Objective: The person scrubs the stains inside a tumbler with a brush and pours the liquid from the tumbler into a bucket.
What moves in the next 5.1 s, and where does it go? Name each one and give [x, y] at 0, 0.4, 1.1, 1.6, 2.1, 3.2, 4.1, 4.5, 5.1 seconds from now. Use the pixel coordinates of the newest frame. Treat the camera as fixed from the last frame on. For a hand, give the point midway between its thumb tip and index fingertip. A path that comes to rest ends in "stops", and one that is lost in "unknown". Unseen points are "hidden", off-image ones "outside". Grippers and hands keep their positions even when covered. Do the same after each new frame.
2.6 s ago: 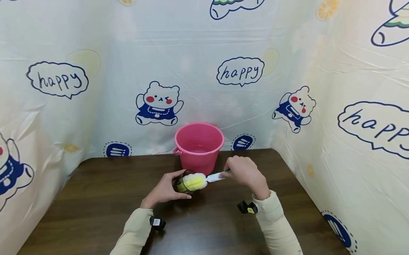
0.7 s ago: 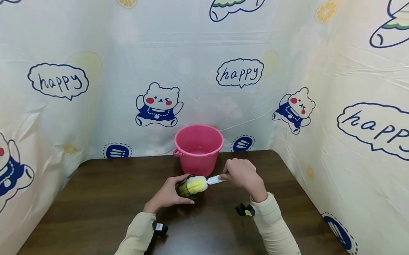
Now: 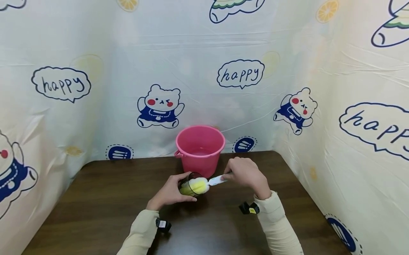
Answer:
dark translucent tumbler: [189, 185] [190, 183] [190, 182] [187, 180] [182, 182] [183, 186] [180, 184] stops
yellow and white sponge brush: [209, 182] [209, 182] [210, 175] [205, 174] [201, 176] [206, 182] [204, 174] [201, 180] [201, 177]
left hand: [189, 186] [190, 183] [190, 182] [185, 180] [182, 182] [182, 188] [179, 184] stops
right hand: [217, 181] [217, 180] [217, 175] [213, 174] [209, 176] [214, 182] [213, 175] stops

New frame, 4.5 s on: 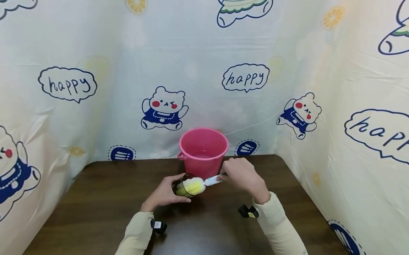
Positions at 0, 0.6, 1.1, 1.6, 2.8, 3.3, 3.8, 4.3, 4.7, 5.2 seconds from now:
dark translucent tumbler: [183, 186] [183, 184] [182, 186] [182, 186] [186, 186] [188, 188] [190, 191] [191, 190] [188, 187] [186, 187]
yellow and white sponge brush: [205, 183] [206, 179] [209, 178] [211, 178] [210, 181] [212, 185] [214, 189] [214, 189] [211, 186] [207, 185]
left hand: [183, 186] [182, 184] [181, 187] [183, 186] [186, 186] [187, 189] [189, 191] [190, 190] [187, 187] [186, 187]
right hand: [216, 182] [215, 180] [217, 178] [219, 178] [219, 182] [221, 185] [222, 190] [223, 189] [221, 187] [216, 185]

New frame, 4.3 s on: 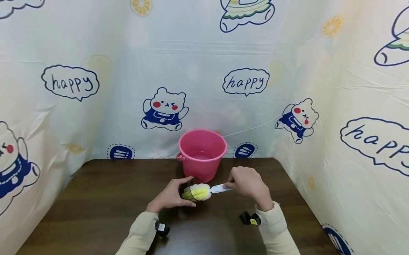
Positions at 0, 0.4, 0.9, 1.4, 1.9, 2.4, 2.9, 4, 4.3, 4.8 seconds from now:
dark translucent tumbler: [189, 191] [186, 187] [184, 187] [184, 185] [181, 185] stops
yellow and white sponge brush: [212, 190] [209, 187] [205, 186] [205, 182] [206, 183] [206, 181] stops
left hand: [188, 190] [185, 187] [184, 187] [184, 185] [180, 185] stops
right hand: [220, 190] [219, 188] [214, 186] [215, 183] [217, 184] [217, 183] [214, 179] stops

